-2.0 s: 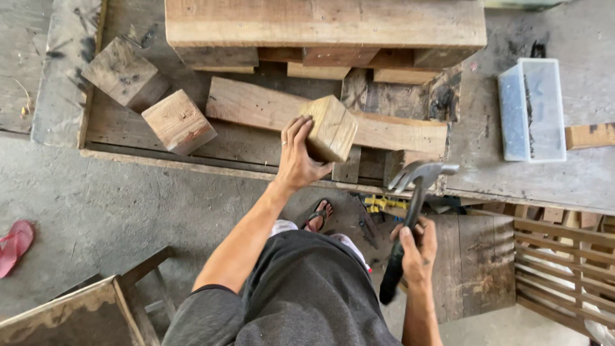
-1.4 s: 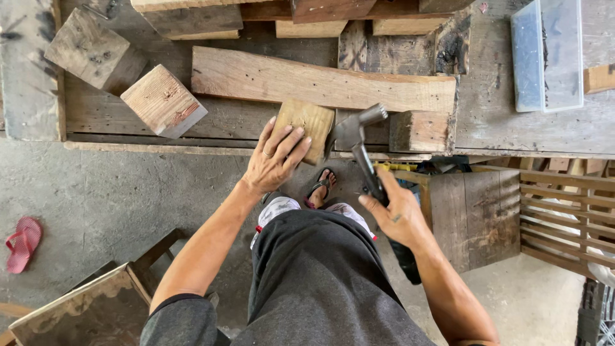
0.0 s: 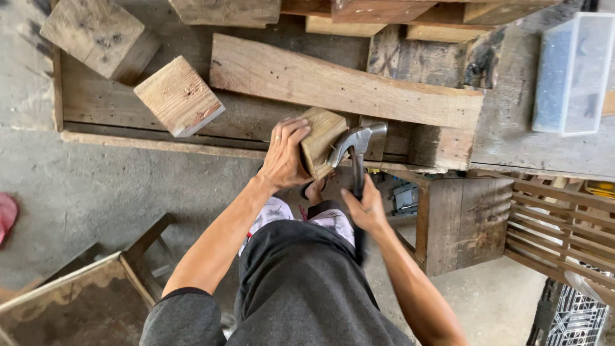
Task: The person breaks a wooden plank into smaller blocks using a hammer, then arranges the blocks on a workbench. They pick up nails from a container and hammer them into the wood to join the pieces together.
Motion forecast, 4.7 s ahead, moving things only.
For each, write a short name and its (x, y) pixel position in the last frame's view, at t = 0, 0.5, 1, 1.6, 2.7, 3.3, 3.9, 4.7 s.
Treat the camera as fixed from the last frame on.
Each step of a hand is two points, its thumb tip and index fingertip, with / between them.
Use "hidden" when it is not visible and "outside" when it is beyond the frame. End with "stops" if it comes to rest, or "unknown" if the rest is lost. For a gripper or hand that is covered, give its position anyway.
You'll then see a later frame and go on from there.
claw hammer with black grip: (358, 181) (381, 214) (387, 210) (361, 201) (395, 210) (386, 224) (401, 227) (403, 185)
yellowish-brown wooden block: (321, 140) (329, 141) (339, 141) (317, 137) (353, 132) (348, 137) (357, 141) (345, 140)
left hand: (321, 169)/(309, 128) (319, 170)/(327, 138) (337, 163)/(347, 132) (323, 168)/(301, 122) (345, 148)/(355, 113) (337, 155)/(349, 127) (339, 165)/(361, 141) (322, 157)/(359, 116)
right hand: (343, 189)/(351, 179) (366, 214)/(370, 205) (369, 208)/(378, 199) (344, 204)/(349, 198) (381, 204)/(396, 199) (379, 209)/(377, 205) (383, 226)/(393, 223) (398, 186)/(405, 179)

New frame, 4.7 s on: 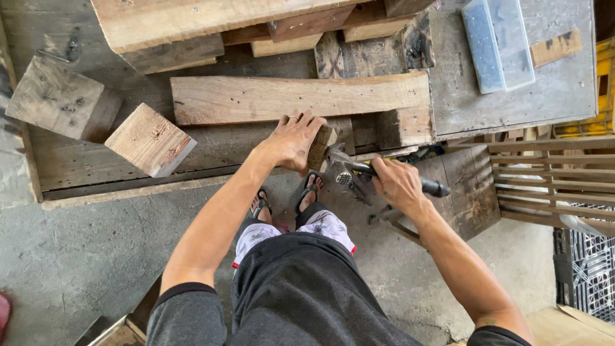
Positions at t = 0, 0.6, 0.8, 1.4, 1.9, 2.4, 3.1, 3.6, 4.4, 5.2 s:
claw hammer with black grip: (380, 173) (357, 186) (343, 183) (372, 189) (348, 195) (335, 191) (315, 174) (376, 167) (435, 193) (441, 125)
yellowish-brown wooden block: (315, 146) (311, 145) (306, 146) (313, 153) (301, 155) (298, 152) (274, 150) (263, 146) (231, 142) (231, 142)
bent nail: hidden hidden hidden hidden hidden hidden hidden (303, 145) hidden (407, 136)
left hand: (299, 167)/(322, 121) (299, 175)/(318, 122) (301, 176)/(300, 118) (308, 179)/(315, 133) (305, 181)/(290, 136) (294, 180)/(289, 131) (286, 179)/(252, 131) (272, 177)/(241, 129) (287, 146)/(284, 147) (392, 150)/(389, 127)
right hand: (376, 175)/(380, 167) (342, 193)/(347, 184) (328, 189)/(333, 185) (361, 176)/(367, 176) (348, 174)/(342, 198) (335, 167)/(322, 190) (311, 155)/(304, 173) (372, 164)/(369, 170) (421, 185)/(427, 188) (425, 121)/(432, 118)

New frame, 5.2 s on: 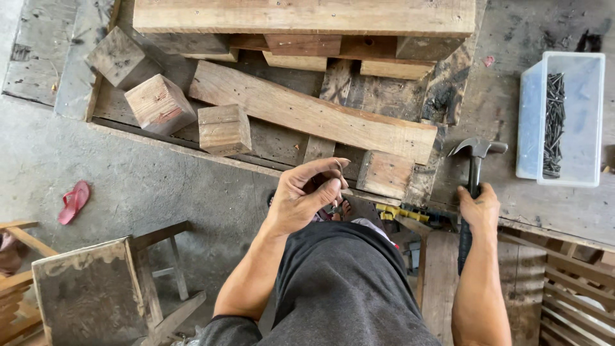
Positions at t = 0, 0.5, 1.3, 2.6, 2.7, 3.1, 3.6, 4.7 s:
claw hammer with black grip: (472, 197) (470, 195) (469, 183) (483, 190) (485, 188) (457, 189) stops
yellowish-brown wooden block: (225, 130) (225, 130) (225, 130) (225, 130) (225, 130) (242, 123) (260, 123) (294, 138)
pale wooden block with grey face: (160, 105) (160, 105) (160, 105) (160, 105) (160, 105) (160, 105) (160, 105) (233, 123)
bent nail: (341, 173) (355, 177) (228, 140) hidden hidden hidden hidden hidden
left hand: (338, 185)/(344, 162) (352, 192)/(354, 152) (189, 123)/(189, 117) (261, 150)/(195, 140) (264, 141)/(202, 133) (270, 144)/(217, 118) (196, 131)/(138, 108) (224, 153)/(235, 101)
right hand: (460, 188)/(473, 188) (457, 186)/(469, 190) (451, 184)/(465, 183) (466, 195)/(496, 181) (474, 192)/(502, 183) (364, 159)/(378, 146) (264, 162)/(286, 106) (296, 163)/(309, 113)

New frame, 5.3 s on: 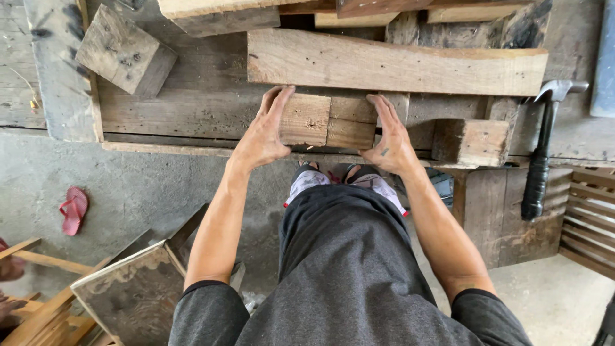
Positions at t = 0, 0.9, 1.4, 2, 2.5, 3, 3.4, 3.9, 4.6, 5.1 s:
pale wooden block with grey face: (304, 120) (297, 123) (300, 122) (300, 119) (298, 119) (303, 122) (297, 119) (269, 112) (288, 127) (289, 124)
left hand: (283, 148)/(292, 85) (286, 105)/(275, 111) (292, 101)/(278, 101) (291, 100)/(278, 92) (287, 99)/(275, 95) (295, 113)/(268, 82) (289, 151)/(271, 80) (249, 143)/(242, 76) (288, 159)/(276, 95) (269, 150)/(237, 78)
right hand: (359, 152)/(370, 95) (353, 150)/(367, 92) (354, 155)/(367, 96) (358, 127)/(377, 91) (360, 132)/(379, 93) (353, 149)/(367, 89) (360, 154)/(372, 93) (360, 166)/(395, 103) (367, 164)/(403, 112) (371, 169)/(405, 118)

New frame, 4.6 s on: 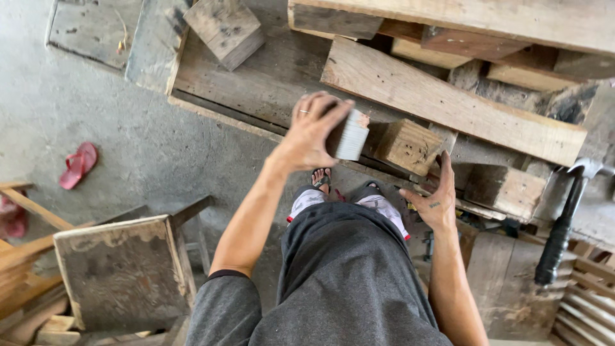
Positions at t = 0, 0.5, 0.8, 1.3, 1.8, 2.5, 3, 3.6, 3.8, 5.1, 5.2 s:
yellowish-brown wooden block: (408, 147) (408, 147) (408, 147) (408, 147) (408, 147) (408, 147) (405, 153) (391, 151) (391, 151) (359, 142) (350, 137)
pale wooden block with grey face: (346, 134) (348, 130) (355, 130) (314, 114) (316, 107) (318, 120) (320, 118) (307, 116) stops
weathered wooden block with pinkish end: (505, 190) (505, 190) (505, 190) (505, 190) (505, 190) (505, 190) (505, 190) (505, 190) (505, 190) (428, 157) (397, 144)
left hand: (333, 164)/(345, 103) (323, 149)/(318, 77) (369, 162)/(388, 93) (289, 147)/(303, 78) (302, 79)/(307, 84) (289, 144)/(305, 82) (294, 147)/(294, 83) (287, 146)/(263, 84) (305, 143)/(283, 116) (334, 159)/(348, 112) (323, 156)/(337, 109)
right hand: (401, 192)/(448, 152) (404, 197)/(448, 158) (407, 191)/(448, 153) (409, 199)/(446, 162) (412, 190)/(449, 160) (410, 196)/(451, 165) (399, 185)/(399, 134) (475, 221)/(511, 197) (489, 230)/(538, 193) (436, 152)/(440, 134) (412, 142)/(423, 123)

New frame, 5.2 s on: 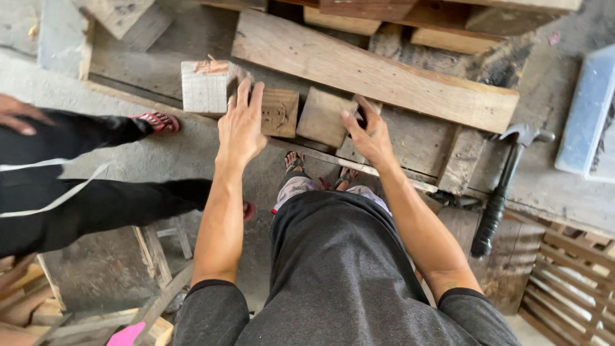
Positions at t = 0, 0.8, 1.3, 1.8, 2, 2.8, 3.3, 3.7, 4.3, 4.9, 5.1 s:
yellowish-brown wooden block: (276, 112) (267, 101) (307, 124) (307, 126) (302, 120) (302, 120) hidden hidden hidden hidden hidden
weathered wooden block with pinkish end: (326, 117) (306, 105) (424, 156) (430, 162) (431, 161) (431, 161) (425, 166) (420, 170) (413, 175) (410, 168) (412, 170)
long curved wooden plank: (373, 75) (373, 75) (373, 75) (373, 75) (373, 75) (382, 93) (317, 113) (304, 114) (293, 116) (291, 115) (296, 116)
left hand: (252, 134)/(258, 84) (241, 117)/(248, 64) (284, 144)/(296, 92) (282, 138)/(296, 90) (291, 155)/(278, 93) (261, 135)/(245, 123) (238, 107)/(214, 98) (284, 133)/(243, 100) (368, 176)/(413, 124) (354, 174)/(401, 123) (361, 175)/(409, 127)
right hand: (344, 115)/(360, 95) (311, 141)/(318, 71) (424, 191)/(442, 131) (420, 196)/(444, 139) (470, 161)/(499, 122) (486, 162)/(486, 109) (437, 180)/(445, 130) (439, 196)/(488, 136) (400, 182)/(428, 156) stops

